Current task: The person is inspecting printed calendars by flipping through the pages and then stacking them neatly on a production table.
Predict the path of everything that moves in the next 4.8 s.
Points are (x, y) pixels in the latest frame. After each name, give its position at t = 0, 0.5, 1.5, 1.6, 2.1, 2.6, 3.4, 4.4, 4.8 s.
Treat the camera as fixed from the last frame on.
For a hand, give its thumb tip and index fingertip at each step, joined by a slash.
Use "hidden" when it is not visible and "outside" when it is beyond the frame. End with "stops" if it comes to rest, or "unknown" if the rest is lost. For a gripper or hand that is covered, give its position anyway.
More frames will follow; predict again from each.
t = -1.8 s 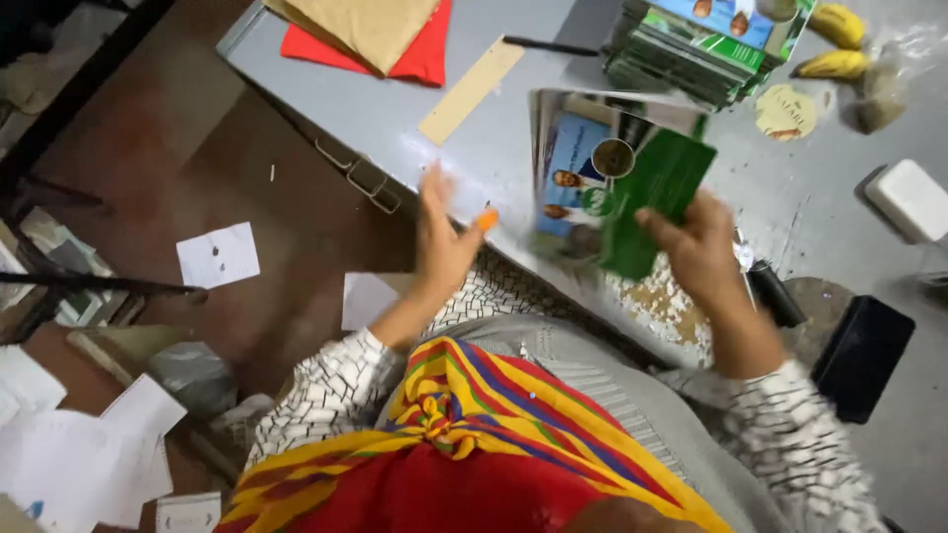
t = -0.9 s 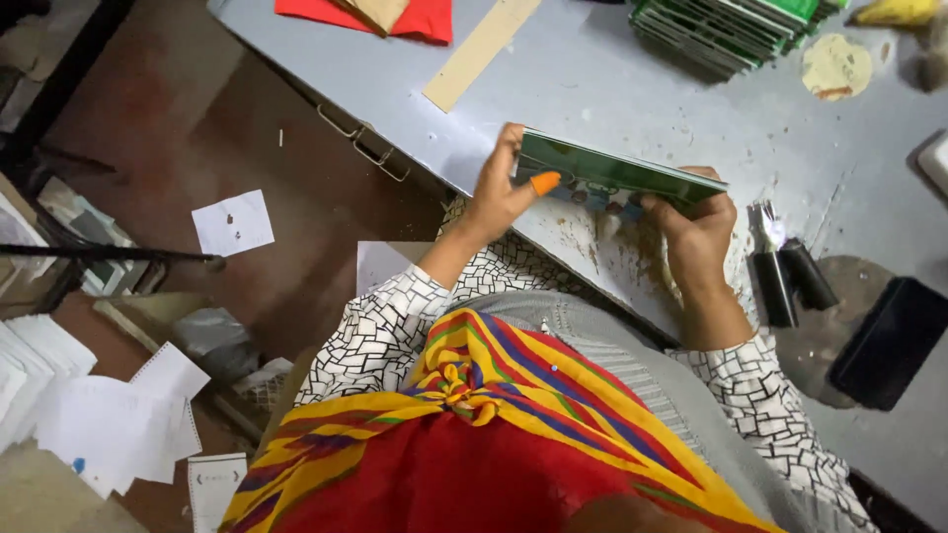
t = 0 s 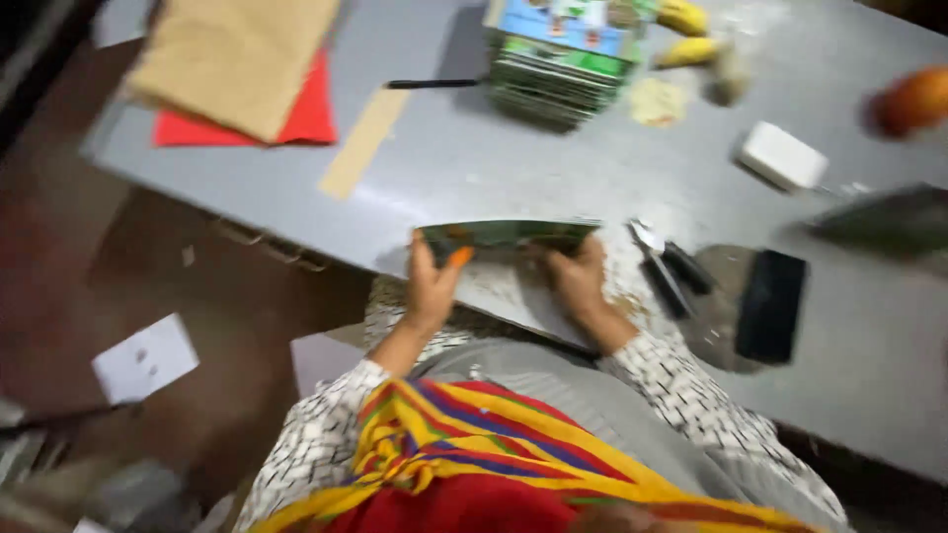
green and blue printed calendar: (504, 240) (487, 218) (372, 214) (355, 213) (244, 252) (189, 310) (587, 207) (716, 202) (696, 168)
left hand: (465, 257)/(442, 235) (472, 234)/(419, 195) (366, 241)/(321, 206) (345, 249)/(304, 221) (230, 311)/(193, 289) (175, 372)/(120, 360) (561, 214)/(544, 185) (810, 150)/(847, 142) (654, 181)/(665, 174)
right hand: (521, 250)/(529, 237) (575, 254)/(581, 220) (482, 296)/(488, 198) (463, 319)/(459, 224) (447, 317)/(491, 235) (336, 339)/(338, 257) (692, 237)/(713, 202) (803, 200)/(805, 181) (763, 208)/(769, 197)

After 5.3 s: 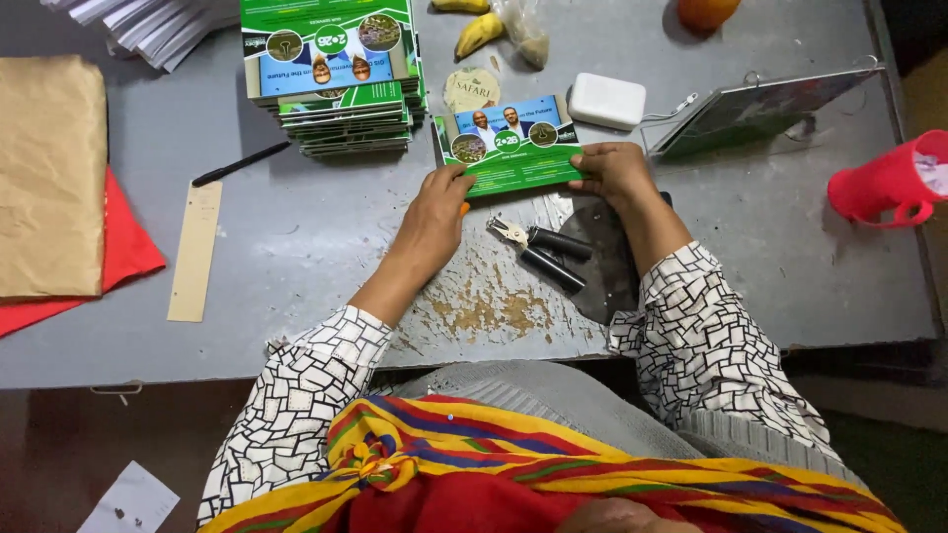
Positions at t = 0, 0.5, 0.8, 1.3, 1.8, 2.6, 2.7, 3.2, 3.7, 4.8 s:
green and blue printed calendar: (327, 38) (327, 38) (327, 38) (327, 38) (327, 38) (322, 36) (321, 35) (322, 33) (336, 107) (346, 304)
left hand: (465, 202)/(473, 179) (464, 200)/(472, 179) (452, 202)/(470, 187) (450, 205)/(465, 192) (303, 92)/(317, 64) (273, 129)/(300, 95) (275, 129)/(299, 95) (273, 121)/(296, 91) (296, 249)/(312, 228) (288, 363)/(271, 345)
right hand: (573, 158)/(577, 151) (582, 149)/(587, 144) (575, 150)/(585, 143) (564, 170)/(575, 155) (469, 139)/(463, 132) (414, 82)/(400, 58) (412, 81)/(398, 57) (380, 62)/(385, 50) (398, 221)/(407, 190) (388, 331)/(381, 321)

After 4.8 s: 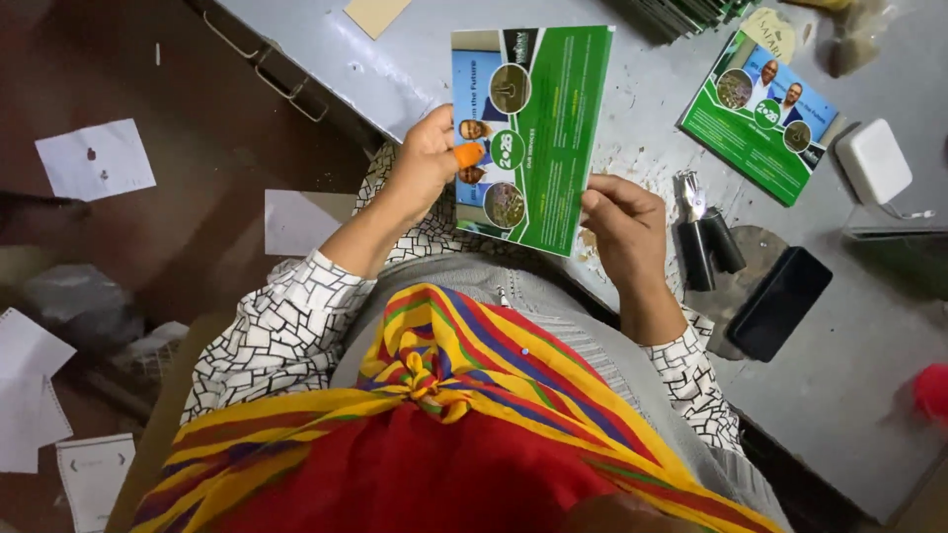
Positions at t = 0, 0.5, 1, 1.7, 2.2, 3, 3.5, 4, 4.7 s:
green and blue printed calendar: (529, 139) (539, 145) (541, 152) (542, 152) (541, 147) (541, 148) (540, 149) (540, 149) (544, 156)
left hand: (489, 147)/(487, 118) (463, 126)/(469, 108) (485, 123)/(502, 118) (488, 126)/(514, 118) (484, 121)/(514, 114) (488, 127)/(507, 113) (487, 126)/(510, 118) (485, 121)/(514, 116) (503, 130)/(521, 120)
right hand: (588, 193)/(582, 179) (581, 196)/(578, 201) (580, 200)/(580, 200) (579, 199)/(573, 198) (583, 195)/(580, 202) (583, 195)/(581, 199) (581, 196)/(577, 199) (581, 195)/(577, 200) (542, 218)/(554, 200)

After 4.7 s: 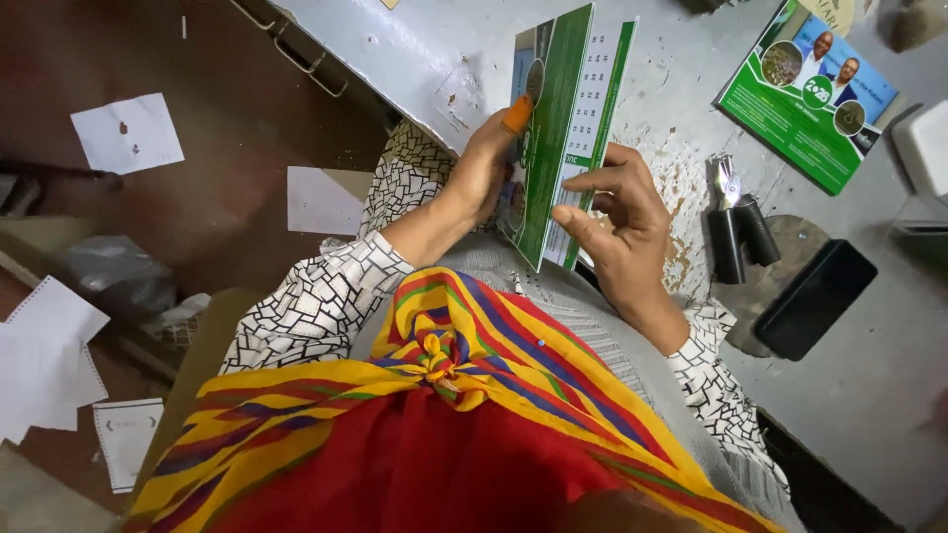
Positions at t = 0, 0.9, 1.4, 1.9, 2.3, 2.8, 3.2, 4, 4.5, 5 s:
green and blue printed calendar: (564, 139) (569, 143) (573, 146) (572, 148) (574, 147) (577, 143) (576, 145) (577, 137) (581, 127) (574, 126)
left hand: (520, 111)/(542, 99) (530, 111)/(555, 113) (532, 114)/(551, 112) (529, 116)/(540, 105) (527, 112)/(544, 103) (530, 109)/(541, 123) (530, 112)/(543, 108) (574, 152)/(577, 89) (587, 139)/(565, 66) (597, 164)/(560, 73)
right hand: (558, 208)/(572, 189) (569, 208)/(582, 197) (581, 198)/(589, 204) (583, 194)/(593, 207) (593, 192)/(591, 202) (587, 196)/(594, 183) (587, 195)/(596, 188) (602, 169)/(609, 157) (602, 149)/(603, 162) (616, 138)/(601, 167)

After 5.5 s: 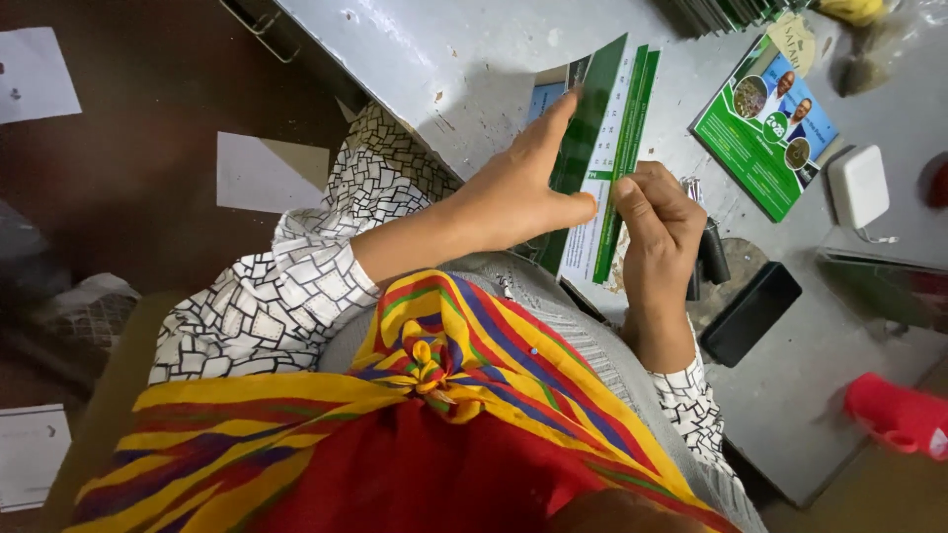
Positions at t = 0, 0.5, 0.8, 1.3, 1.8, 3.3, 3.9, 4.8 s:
green and blue printed calendar: (587, 160) (589, 166) (584, 168) (596, 170) (597, 162) (636, 180) (637, 183) (644, 189)
left hand: (589, 204)/(576, 91) (561, 194)/(599, 103) (605, 226)/(605, 106) (565, 194)/(614, 113) (600, 226)/(596, 164) (640, 251)/(643, 190) (637, 247)/(643, 194) (629, 236)/(657, 165)
right hand: (620, 179)/(617, 213) (629, 184)/(614, 203) (621, 198)/(594, 190) (630, 210)/(656, 154) (626, 204)/(609, 170) (658, 215)/(647, 196) (660, 218)/(655, 198) (682, 221)/(679, 227)

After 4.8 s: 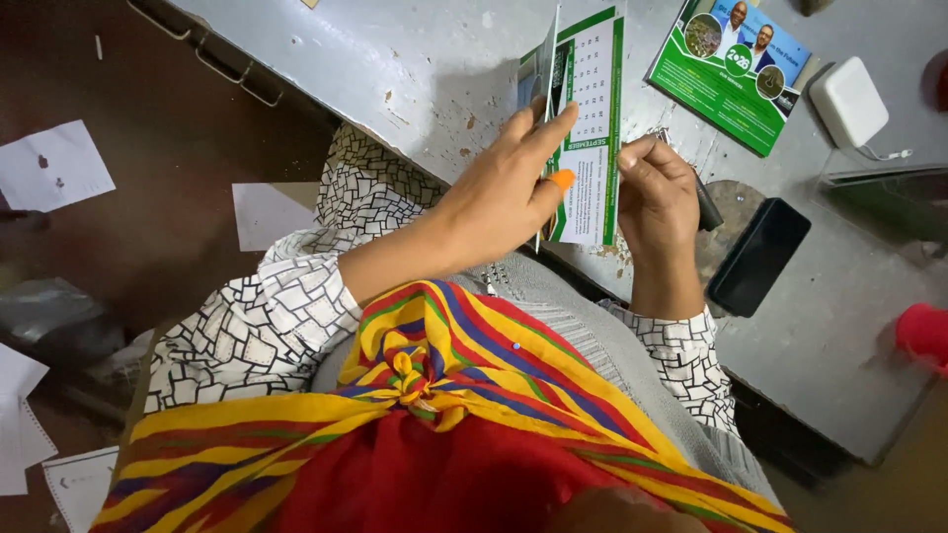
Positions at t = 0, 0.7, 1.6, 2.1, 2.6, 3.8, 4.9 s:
green and blue printed calendar: (572, 130) (574, 130) (581, 136) (596, 109) (596, 121) (795, 83) (774, 62)
left hand: (559, 175)/(574, 102) (592, 203)/(576, 101) (575, 187)/(576, 81) (549, 117)/(552, 92) (544, 121)/(543, 105) (701, 59)/(731, 44) (684, 65)/(720, 60)
right hand: (622, 157)/(622, 164) (619, 154)/(617, 163) (595, 162)/(611, 118) (590, 132)/(622, 104) (585, 139)/(611, 128) (798, 119)/(834, 100) (773, 100)/(814, 89)

